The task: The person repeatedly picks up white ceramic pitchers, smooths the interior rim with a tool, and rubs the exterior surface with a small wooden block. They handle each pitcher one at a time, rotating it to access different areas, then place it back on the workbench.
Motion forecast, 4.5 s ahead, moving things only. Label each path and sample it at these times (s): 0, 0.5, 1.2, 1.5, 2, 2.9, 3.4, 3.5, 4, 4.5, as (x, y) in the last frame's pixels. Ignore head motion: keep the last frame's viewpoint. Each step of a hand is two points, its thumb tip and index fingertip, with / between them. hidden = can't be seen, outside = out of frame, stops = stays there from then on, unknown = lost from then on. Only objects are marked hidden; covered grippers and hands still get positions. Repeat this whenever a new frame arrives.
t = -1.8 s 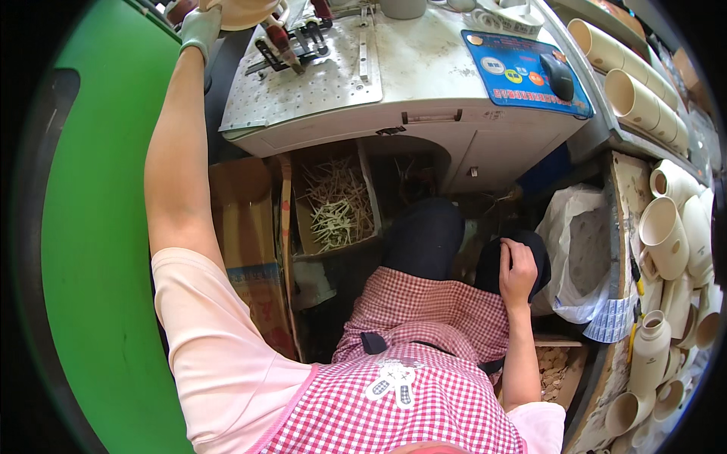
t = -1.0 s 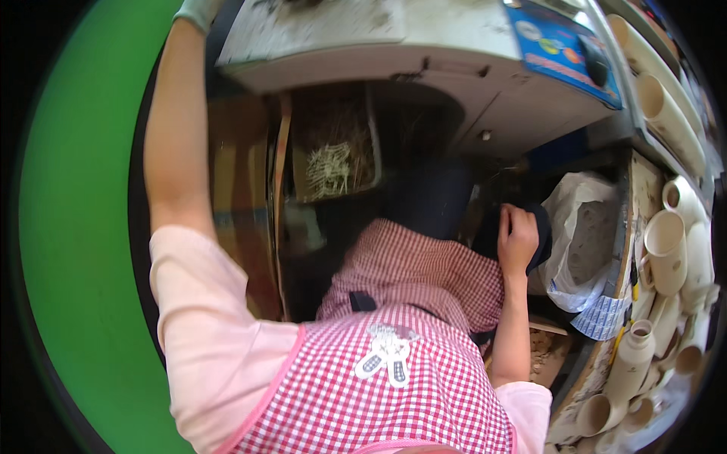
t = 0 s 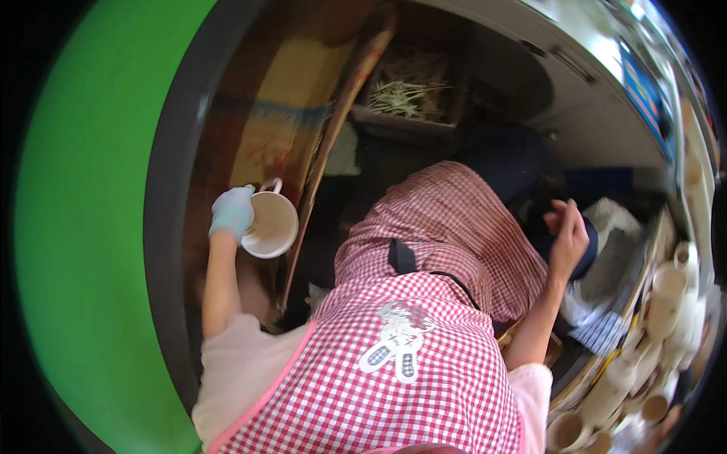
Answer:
cream pitcher: (268, 222) (584, 259) (535, 171) (513, 210) (458, 191) (460, 202) (516, 216) (537, 161) (438, 30) (562, 181)
black and yellow knife: (642, 306) (642, 306) (661, 283) (536, 242) (527, 274) (512, 319) (535, 257) (636, 251) (641, 307) (641, 307)
cross-shaped plastic sprue: hidden (626, 184) (485, 190) (487, 209) (501, 276) (477, 282) (475, 206) (413, 93) hidden hidden
left hand: (243, 200)/(249, 192) (572, 287)/(595, 211) (493, 228)/(509, 180) (485, 246)/(504, 213) (491, 270)/(502, 251) (464, 279)/(477, 260) (471, 226)/(471, 206) (464, 105)/(452, 68) outside (544, 232)/(525, 80)
right hand: (570, 202)/(553, 201) (611, 269)/(593, 212) (652, 282)/(653, 275) (542, 268)/(544, 253) (499, 242)/(501, 249) (479, 275)/(495, 312) (542, 274)/(527, 264) (614, 265)/(623, 255) (608, 283)/(612, 279) (588, 255)/(577, 264)

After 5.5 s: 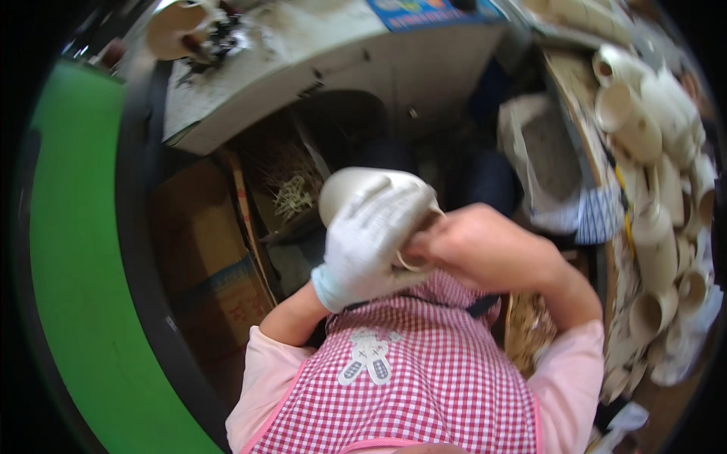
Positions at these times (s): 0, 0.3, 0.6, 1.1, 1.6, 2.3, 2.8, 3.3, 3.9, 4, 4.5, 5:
cream pitcher: (178, 28) (178, 28) (184, 19) outside outside hidden hidden hidden hidden hidden hidden hidden
cream pitcher: (366, 202) (373, 206) (404, 228) (397, 222) (407, 212) (411, 210) (418, 219) (416, 231) (422, 198) (427, 198) (426, 194) (430, 182)
round wood-colored disc: hidden hidden hidden hidden hidden hidden hidden hidden hidden hidden (533, 281) (442, 209)
left hand: (429, 261)/(432, 193) (375, 190)/(368, 156) (403, 173)/(414, 169) (382, 172)/(396, 171) (387, 168)/(385, 177) (391, 160)/(389, 170) (445, 149)/(414, 155) (436, 156)/(417, 168) (450, 129)/(416, 130) (447, 123)/(413, 117) (385, 225)/(411, 228) (418, 220)/(426, 202)
right hand: (436, 264)/(417, 255) (381, 113)/(339, 98) (190, 12)/(201, 1) outside outside (529, 3)/(542, 8) (581, 243)/(583, 253) (546, 277)/(551, 278) (554, 250)/(554, 247) (537, 283)/(539, 274) (533, 282)/(538, 272) (447, 209)/(449, 200)

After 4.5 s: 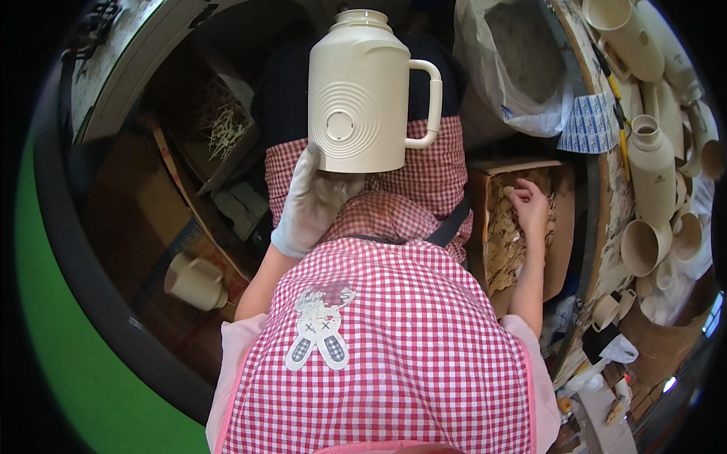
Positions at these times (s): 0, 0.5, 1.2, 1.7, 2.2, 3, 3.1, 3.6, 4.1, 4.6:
cream pitcher: (359, 96) (360, 81) (363, 87) (360, 91) (356, 78) (356, 69) (357, 69) (344, 71) stops
black and yellow knife: (607, 70) (607, 70) (607, 70) (607, 70) (604, 63) (600, 53) (604, 50) (375, 91) hidden hidden
round wood-colored disc: (510, 191) (379, 113) (382, 128) (372, 128) (343, 109) (346, 94) (347, 94) (347, 84) (352, 82) (356, 73)
left hand: (310, 145)/(347, 142) (347, 132)/(360, 107) (355, 140)/(361, 115) (351, 132)/(352, 111) (347, 132)/(348, 103) (356, 99)/(341, 76) (352, 94)/(342, 69) (328, 103)/(342, 86) (331, 100)/(343, 88) (346, 92)/(354, 84)
right hand: (511, 192)/(516, 181) (385, 113)/(388, 100) (384, 123)/(396, 126) (366, 114)/(403, 108) (360, 114)/(403, 102) (595, 58)/(604, 50) (594, 53)/(602, 46) (394, 106)/(368, 75) (405, 126)/(363, 85) (404, 126)/(360, 74)

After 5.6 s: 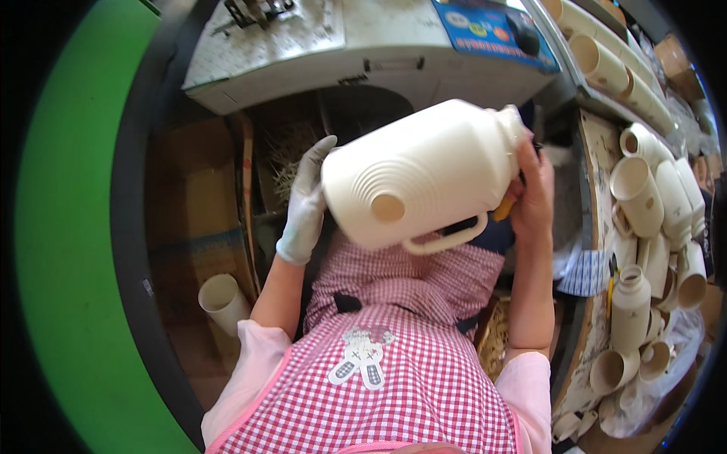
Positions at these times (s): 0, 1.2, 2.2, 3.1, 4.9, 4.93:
cream pitcher: (420, 173) hidden hidden outside stops
cream pitcher: (225, 303) (225, 303) (284, 194) (462, 214) (245, 146) (250, 146)
black and yellow knife: (511, 193) (489, 228) (454, 237) (538, 237) (615, 231) (615, 231)
cross-shaped plastic sprue: hidden hidden hidden (392, 239) (308, 153) (308, 153)
left hand: (334, 175)/(341, 151) outside (293, 277)/(288, 267) (420, 265)/(433, 227) (212, 152)/(182, 141) (215, 153)/(181, 142)
right hand: (513, 137)/(500, 124) (506, 188)/(486, 188) (465, 209)/(456, 201) (534, 234)/(516, 211) (595, 219)/(602, 216) (577, 216)/(583, 214)

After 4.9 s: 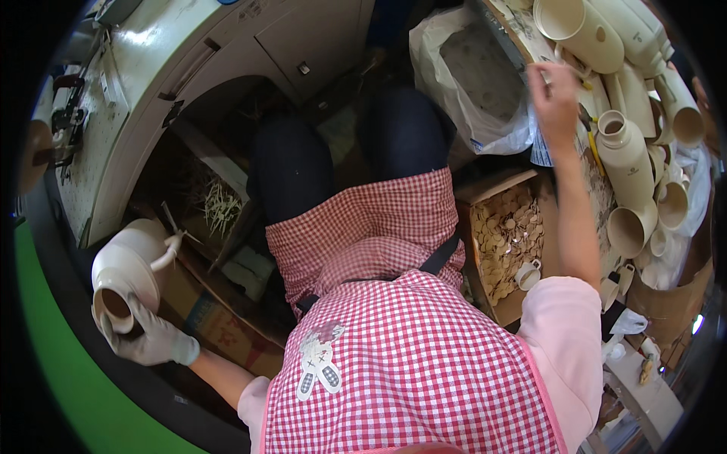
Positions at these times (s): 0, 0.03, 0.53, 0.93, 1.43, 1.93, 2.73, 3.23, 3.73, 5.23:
cream pitcher: (133, 272) (133, 275) (235, 229) (269, 224) (266, 238) (301, 202) (349, 187) (350, 188) (245, 186) (282, 178)
translucent sealing ring: hidden hidden (479, 84) (278, 245) hidden hidden hidden hidden hidden hidden
left hand: (124, 289)/(103, 304) (124, 293)/(102, 310) (273, 249)/(148, 228) (332, 261)/(246, 216) (348, 274)/(273, 228) (221, 250)/(267, 202) (300, 233)/(320, 179) (297, 227)/(317, 172) (207, 279)/(207, 235) (276, 233)/(289, 201)
right hand: (537, 71)/(545, 64) (514, 75)/(519, 69) (465, 83)/(472, 86) (326, 258)/(281, 252) (350, 274)/(338, 258) (353, 76)/(363, 100) unknown

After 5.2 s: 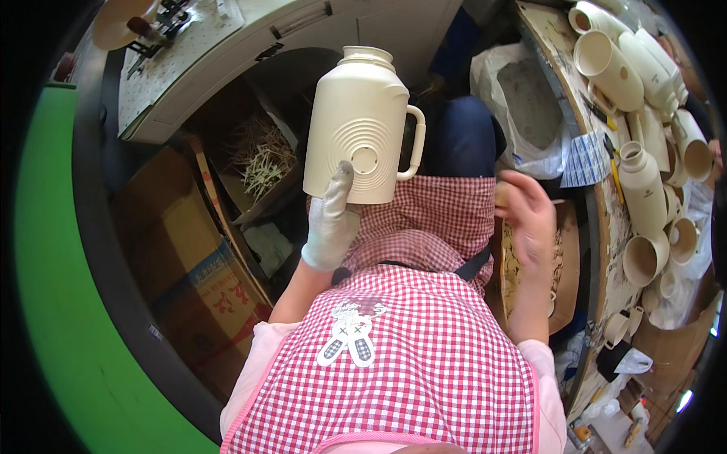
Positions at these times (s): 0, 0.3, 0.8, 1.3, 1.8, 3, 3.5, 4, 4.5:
cream pitcher: (358, 127) (371, 133) (377, 137) (369, 136) (344, 126) (368, 127) (378, 129) (404, 141) (241, 139)
black and yellow knife: (600, 113) (600, 113) (600, 113) (600, 113) (583, 100) hidden (495, 215) (499, 128) (279, 3)
round wood-colored disc: (501, 195) (390, 168) (392, 176) (363, 171) (305, 150) (388, 129) (406, 137) (371, 163) (246, 202)
left hand: (344, 164)/(358, 149) (369, 175)/(372, 158) (380, 179)/(376, 161) (367, 177)/(362, 157) (305, 157)/(310, 138) (375, 151)/(380, 139) (402, 155)/(404, 164) (360, 159)/(365, 147) (208, 170)/(205, 149)
right hand: (503, 193)/(500, 181) (398, 161)/(400, 157) (398, 170)/(412, 172) (373, 175)/(408, 164) (588, 106)/(586, 101) (420, 163)/(398, 127) (432, 175)/(414, 137) (487, 95)/(469, 97) outside/(248, 5)

